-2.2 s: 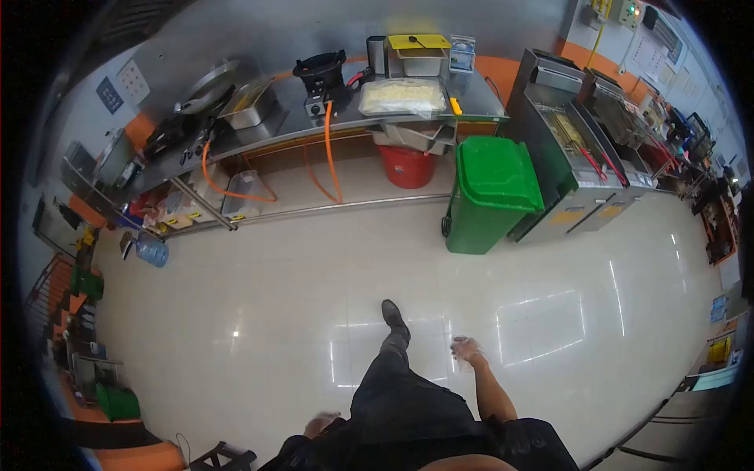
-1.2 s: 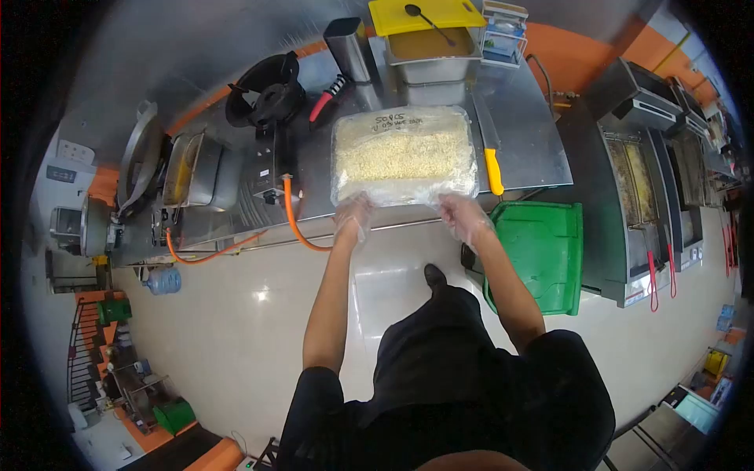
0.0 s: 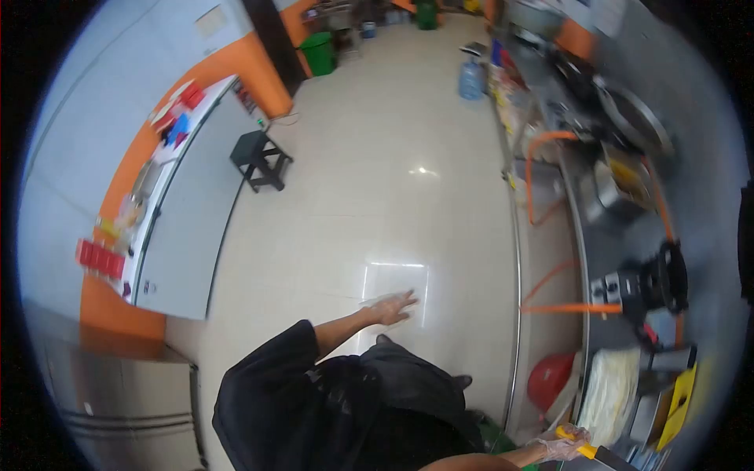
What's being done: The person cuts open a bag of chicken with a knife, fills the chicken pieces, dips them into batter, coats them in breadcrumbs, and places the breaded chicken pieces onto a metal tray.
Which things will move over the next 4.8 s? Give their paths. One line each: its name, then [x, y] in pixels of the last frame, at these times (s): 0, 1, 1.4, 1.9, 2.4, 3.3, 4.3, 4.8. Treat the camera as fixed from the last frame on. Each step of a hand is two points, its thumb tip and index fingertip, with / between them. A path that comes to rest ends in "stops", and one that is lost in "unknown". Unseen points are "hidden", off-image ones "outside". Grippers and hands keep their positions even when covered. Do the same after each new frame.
yellow-handled knife: [601, 455] [258, 155] [194, 177] [157, 192] [145, 199] [139, 204] stops
left hand: [408, 317]/[417, 299] [260, 320]/[265, 322] [244, 287]/[248, 287] [133, 210]/[132, 213] [125, 214]/[124, 217] [124, 208]/[124, 211] [125, 195]/[125, 199] [119, 194]/[119, 197]
right hand: [590, 434]/[592, 427] [244, 156]/[243, 166] [185, 177]/[188, 183] [150, 190]/[154, 193] [139, 192]/[142, 194] [132, 192]/[136, 193] [130, 196]/[134, 197] [132, 189]/[138, 190]

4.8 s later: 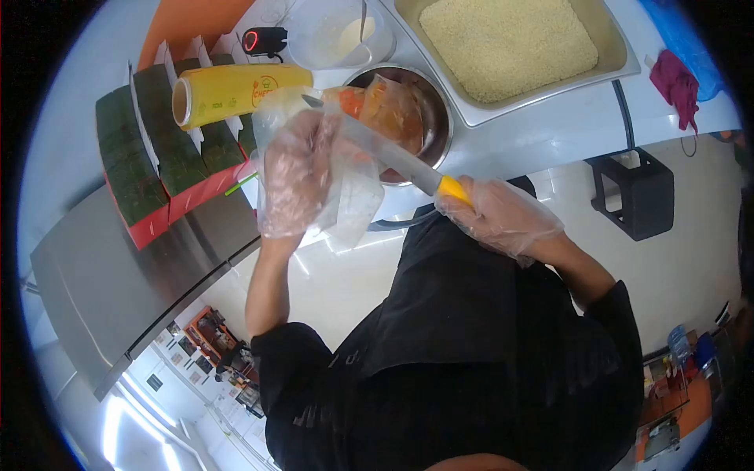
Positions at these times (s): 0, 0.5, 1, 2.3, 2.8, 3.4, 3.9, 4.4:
yellow-handled knife: [406, 165] [415, 133] [395, 102] [634, 34] [635, 88] stops
clear plastic bag of chicken: [377, 135] [384, 170] [406, 175] [363, 138] [378, 136] [353, 150] [360, 152] [324, 169]
left hand: [332, 121]/[324, 131] [313, 196]/[325, 202] [352, 202]/[359, 199] [356, 175]/[347, 170] [373, 174]/[364, 173] [362, 172]/[361, 182] [365, 176]/[354, 177] [331, 155]/[310, 137]
right hand: [446, 203]/[466, 203] [471, 184]/[487, 178] [425, 172]/[427, 161] [648, 78]/[652, 72] outside [367, 135]/[347, 137] [361, 139]/[357, 134] [323, 150]/[313, 141]

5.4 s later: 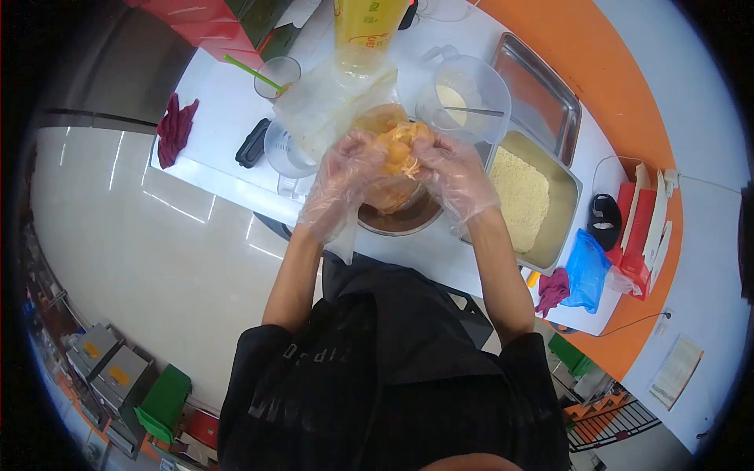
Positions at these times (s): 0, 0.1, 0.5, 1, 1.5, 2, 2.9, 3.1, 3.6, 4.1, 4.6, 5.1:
clear plastic bag of chicken: [392, 188] [391, 189] [394, 192] [389, 190] [387, 182] [383, 173] stops
marinated chicken piece: [402, 147] [400, 149] [405, 166] [414, 205] [434, 199] [451, 179] [524, 112] [470, 105] [445, 102] [448, 101] [451, 100] [455, 98]
metal spoon: [475, 111] [475, 111] [475, 111] [475, 111] [475, 111] [475, 111] [445, 91] [438, 76] [443, 70] stops
left hand: [383, 158]/[384, 133] [394, 166]/[392, 145] [387, 160]/[396, 150] [419, 195]/[416, 187] [442, 209]/[441, 189] [446, 185]/[445, 167] [467, 61]/[458, 60] [460, 55]/[450, 50] [428, 38]/[417, 26] [341, 145]/[336, 139] [356, 162]/[351, 156] [385, 170]/[379, 163]
right hand: [417, 139]/[405, 137] [411, 155]/[410, 146] [428, 161]/[420, 153] [432, 196]/[426, 183] [448, 190]/[455, 180] [491, 181]/[492, 167] [561, 109]/[561, 104] [501, 95]/[507, 91] [444, 100]/[454, 101] [446, 107]/[450, 106] [450, 111]/[456, 109] [477, 68]/[479, 73]

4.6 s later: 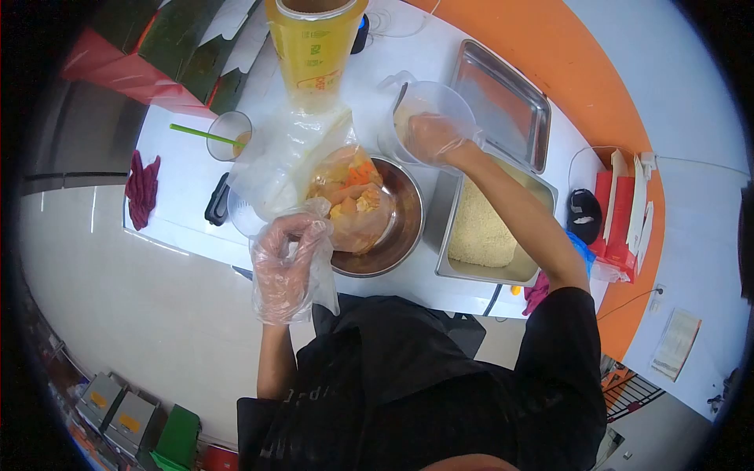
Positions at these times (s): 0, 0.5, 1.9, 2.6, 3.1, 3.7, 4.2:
marinated chicken piece: [414, 124] [417, 123] [424, 142] [422, 141] [488, 118] [474, 200] [474, 200]
left hand: [319, 230]/[313, 223] [349, 236]/[342, 228] [420, 230]/[417, 197] [411, 239]/[408, 201] [400, 258]/[403, 222] [447, 268]/[443, 235] [404, 287]/[395, 258]
right hand: [412, 141]/[419, 136] [436, 95]/[439, 99] [426, 148]/[438, 147] [437, 141]/[445, 137] [518, 124]/[527, 121] [533, 201]/[525, 182] [490, 233]/[482, 217]

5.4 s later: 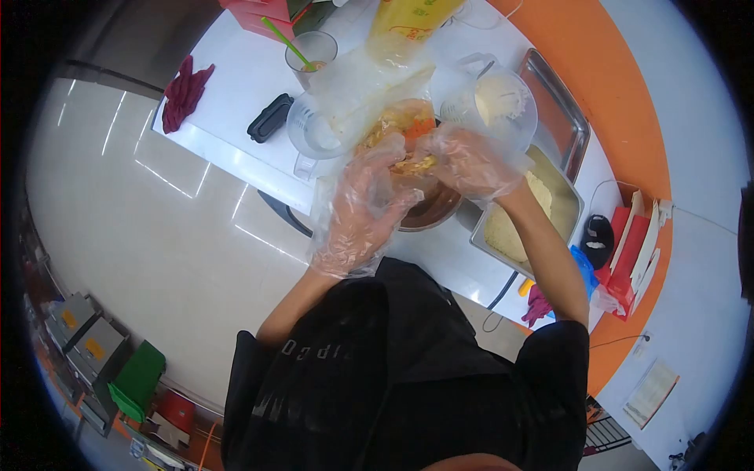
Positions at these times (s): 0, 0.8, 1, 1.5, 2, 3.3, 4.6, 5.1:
clear plastic bag of chicken: [406, 179] [406, 184] [405, 181] [416, 178] [415, 171] [418, 170] [396, 167] [411, 157]
marinated chicken piece: [412, 165] [395, 165] [397, 160] [433, 151] [420, 139] [491, 119] [521, 87] [490, 97]
left hand: [409, 200]/[397, 157] [387, 187]/[371, 145] [390, 184]/[376, 144] [433, 165]/[433, 145] [422, 148]/[417, 113] [478, 140]/[470, 125] [462, 170]/[452, 134] [429, 175]/[430, 157]
right hand: [430, 165]/[426, 152] [404, 159]/[402, 148] [415, 161]/[408, 147] [453, 141]/[450, 134] [446, 141]/[447, 131] [529, 118]/[529, 104] [549, 89]/[555, 86] [500, 111]/[504, 106]

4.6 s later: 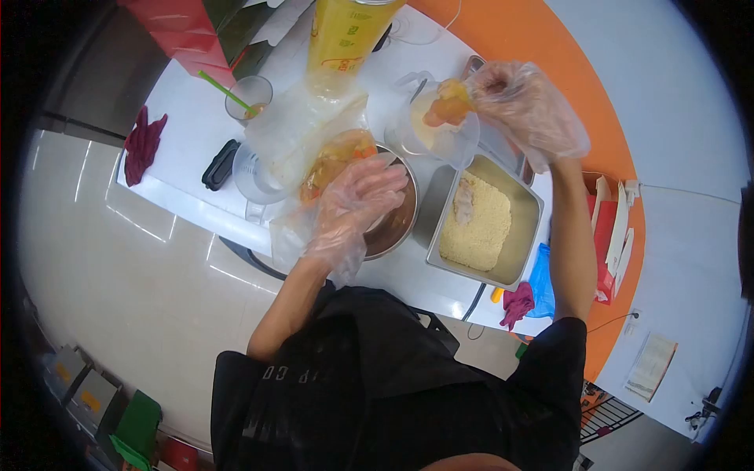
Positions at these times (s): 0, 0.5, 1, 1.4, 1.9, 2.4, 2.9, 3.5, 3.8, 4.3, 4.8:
clear plastic bag of chicken: [342, 200] [358, 187] stops
marinated chicken piece: [449, 104] [427, 115] [420, 124] [422, 120] [434, 114] [434, 128] [435, 136] [437, 139] [449, 99] [439, 115] [509, 110]
left hand: [397, 198]/[385, 164] [363, 210]/[367, 190] [370, 191]/[372, 171] [373, 189]/[377, 169] [387, 191]/[390, 176] [430, 191]/[413, 159] [438, 186]/[416, 147] [437, 192]/[415, 145] [436, 193]/[416, 145] [437, 190]/[416, 144] [428, 202]/[412, 162]
right hand: [477, 100]/[485, 95] [439, 128]/[443, 122] [416, 136]/[417, 133] [419, 133]/[419, 133] [461, 95]/[463, 97] [451, 117]/[456, 118] [444, 139]/[454, 140] [447, 143]/[456, 142] [468, 90]/[478, 94] [462, 101]/[468, 100] [540, 109]/[545, 117]

